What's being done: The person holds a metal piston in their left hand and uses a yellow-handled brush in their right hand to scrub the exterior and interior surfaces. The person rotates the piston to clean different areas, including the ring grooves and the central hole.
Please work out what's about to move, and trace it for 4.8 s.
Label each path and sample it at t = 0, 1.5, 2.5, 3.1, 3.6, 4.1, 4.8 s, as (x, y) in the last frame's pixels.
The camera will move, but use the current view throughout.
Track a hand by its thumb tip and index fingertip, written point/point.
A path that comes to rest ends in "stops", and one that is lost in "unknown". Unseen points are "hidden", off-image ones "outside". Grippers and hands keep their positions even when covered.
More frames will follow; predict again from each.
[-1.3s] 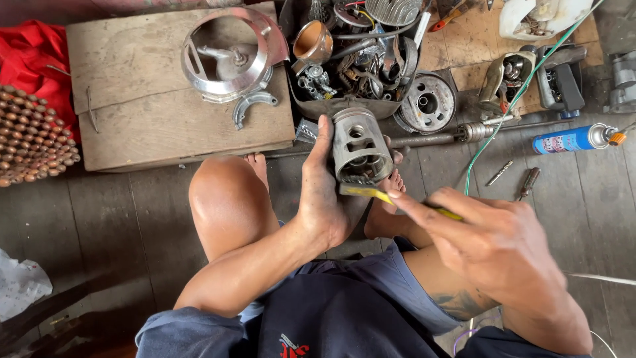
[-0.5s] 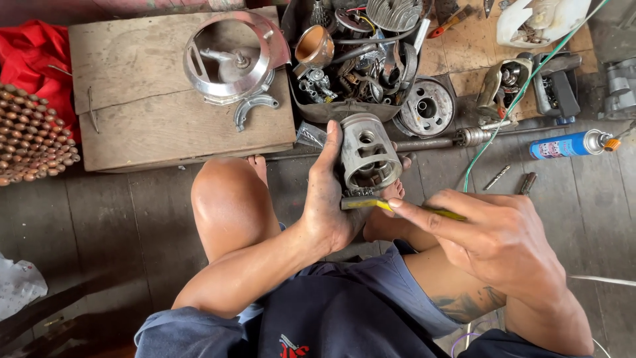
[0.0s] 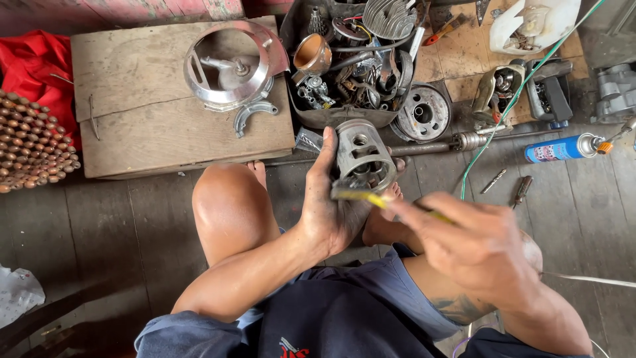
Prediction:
yellow-handled wire brush: (390, 205) (405, 189) (405, 183) (401, 194) (398, 193) (385, 204) (422, 178)
left hand: (326, 129)/(377, 147) (323, 132)/(370, 142) (326, 132)/(359, 141) (333, 133)/(372, 149) (330, 135)/(368, 150) (322, 133)/(367, 148) (321, 135)/(356, 136)
right hand: (422, 211)/(392, 201) (421, 202)/(405, 181) (422, 199)/(411, 179) (415, 208)/(406, 184) (410, 206)/(400, 185) (407, 215)/(386, 196) (438, 191)/(430, 167)

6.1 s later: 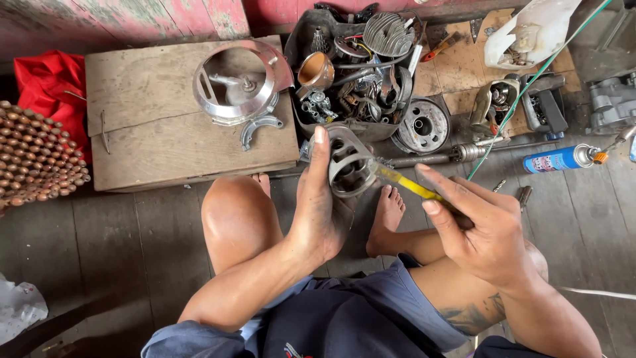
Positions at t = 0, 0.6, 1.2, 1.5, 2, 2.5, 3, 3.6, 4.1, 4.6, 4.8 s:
metal piston: (347, 161) (359, 162) (372, 128) (371, 129) (359, 147) (366, 162) (372, 166) (372, 169) (378, 173) stops
yellow-handled wire brush: (417, 189) (414, 174) (481, 140) (448, 147) (404, 163) (396, 184) (412, 176) (405, 196) (409, 192) stops
left hand: (318, 130)/(355, 141) (345, 143)/(360, 145) (366, 110)/(370, 110) (354, 117)/(374, 117) (346, 131)/(355, 137) (352, 138)/(372, 150) (364, 141)/(371, 161) (367, 147)/(388, 165) (373, 147)/(405, 174) (372, 147)/(405, 172) (374, 147)/(405, 169)
right hand: (429, 200)/(426, 168) (419, 199)/(412, 167) (485, 163)/(487, 126) (454, 166)/(447, 137) (419, 183)/(407, 150) (426, 197)/(397, 175) (440, 183)/(419, 164) (425, 205)/(405, 189) (447, 198)/(414, 185) (446, 193)/(415, 177) (456, 194)/(414, 182)

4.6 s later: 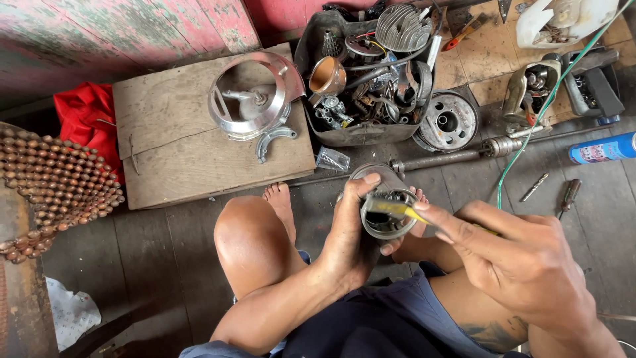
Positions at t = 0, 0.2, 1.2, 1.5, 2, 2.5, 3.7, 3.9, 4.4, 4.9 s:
metal piston: (384, 202) (384, 203) (383, 201) (386, 189) (380, 188) (390, 196) (374, 190) stops
yellow-handled wire brush: (421, 218) (419, 219) (437, 198) (451, 191) (414, 219) (438, 197) (425, 219) (424, 224) (441, 199) (429, 219)
left hand: (375, 173)/(414, 198) (377, 174)/(413, 194) (369, 179)/(393, 192) (375, 188)/(383, 155) (369, 186)/(375, 184) (378, 193)/(380, 161) (362, 192)/(356, 153) (362, 195)/(358, 154) (364, 197)/(356, 154) (363, 201)/(350, 155)
right hand: (461, 221)/(424, 206) (473, 221)/(423, 212) (459, 214)/(443, 187) (472, 208)/(461, 178) (435, 233)/(416, 208) (461, 213)/(446, 186) (445, 240)/(434, 212) (445, 238)/(428, 209) (468, 218)/(450, 190) (453, 235)/(439, 207)

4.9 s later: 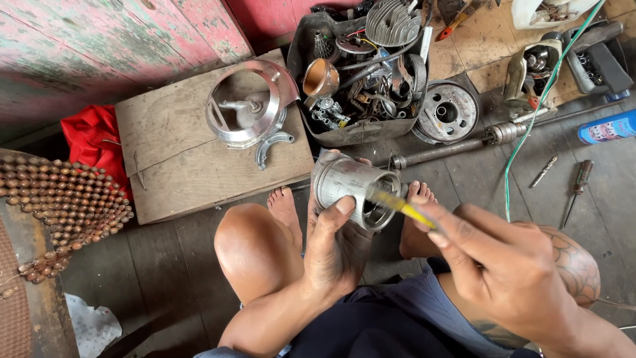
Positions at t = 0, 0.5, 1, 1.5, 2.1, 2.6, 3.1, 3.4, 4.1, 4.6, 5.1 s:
metal piston: (358, 191) (357, 190) (356, 196) (369, 190) (366, 192) (371, 196) (368, 195) stops
yellow-handled wire brush: (416, 216) (422, 205) (422, 198) (415, 196) (402, 207) (392, 230) (393, 231) (400, 219) (394, 233) (398, 229) (411, 213)
left hand: (349, 202)/(336, 156) (342, 193)/(334, 154) (331, 178)/(340, 160) (344, 181)/(364, 169) (337, 179)/(369, 168) (352, 188)/(397, 179) (349, 187)/(388, 180) (349, 187)/(363, 190) (349, 189)/(388, 189) (348, 189)/(362, 189) (347, 189)/(350, 190)
right hand: (442, 231)/(425, 203) (441, 221)/(426, 191) (448, 215)/(430, 189) (441, 210)/(420, 186) (420, 219)/(408, 193) (419, 232)/(388, 220) (419, 228)/(393, 216) (422, 223)/(401, 206) (418, 241)/(393, 224) (428, 240)/(401, 217) (439, 223)/(416, 202)

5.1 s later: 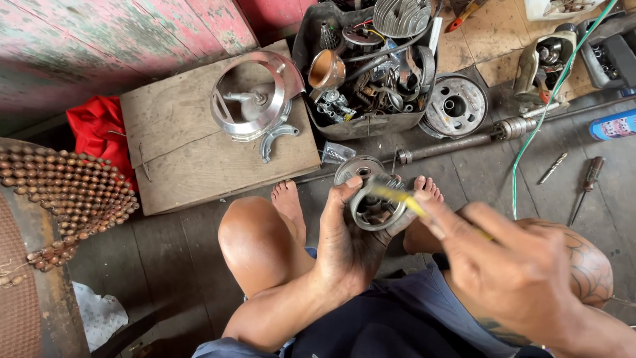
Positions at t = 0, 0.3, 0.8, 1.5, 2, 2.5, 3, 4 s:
yellow-handled wire brush: (419, 209) (395, 230) (412, 214) (420, 217) (427, 216) (433, 208) (413, 225) (434, 197)
left hand: (353, 183)/(356, 184) (353, 181)/(383, 183) (354, 179)/(379, 177) (366, 186)/(393, 173) (354, 180)/(380, 166) (356, 178)/(381, 167) (356, 175)/(388, 168) (342, 175)/(369, 160)
right hand: (447, 219)/(425, 197) (428, 237)/(397, 220) (444, 220)/(417, 200) (449, 222)/(422, 201) (444, 230)/(432, 205) (456, 220)/(441, 196) (437, 232)/(420, 211) (453, 215)/(441, 186)

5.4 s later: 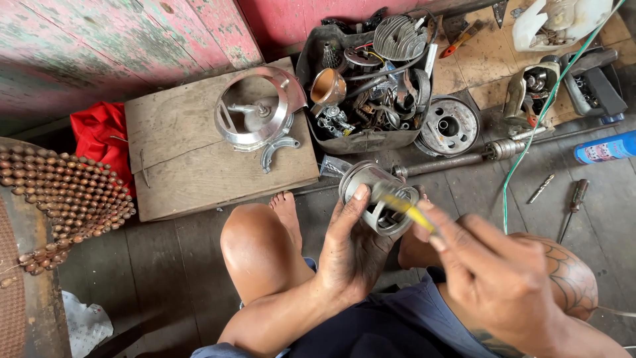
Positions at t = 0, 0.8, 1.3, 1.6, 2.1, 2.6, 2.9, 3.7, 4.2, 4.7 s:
metal piston: (378, 198) (373, 198) (372, 197) (367, 198) (371, 201) (374, 193) (375, 198) (366, 208) (379, 216) (384, 221)
yellow-handled wire brush: (421, 220) (415, 204) (427, 204) (404, 225) (403, 238) (482, 216) (445, 227) (438, 246) (432, 259) (451, 241)
left hand: (364, 189)/(378, 192) (355, 185)/(371, 178) (346, 183)/(371, 180) (341, 183)/(379, 181) (346, 185)/(383, 186) (380, 210)/(355, 150) (358, 200)/(362, 157) (316, 190)/(363, 156) (339, 178)/(398, 176) (360, 178)/(411, 185)
right hand: (432, 235)/(426, 208) (442, 223)/(421, 196) (455, 223)/(434, 199) (437, 241)/(404, 220) (434, 253)/(403, 231) (497, 232)/(483, 205) (470, 249)/(446, 221) (471, 251)/(433, 233) (475, 261)/(433, 250) (488, 248)/(459, 234)

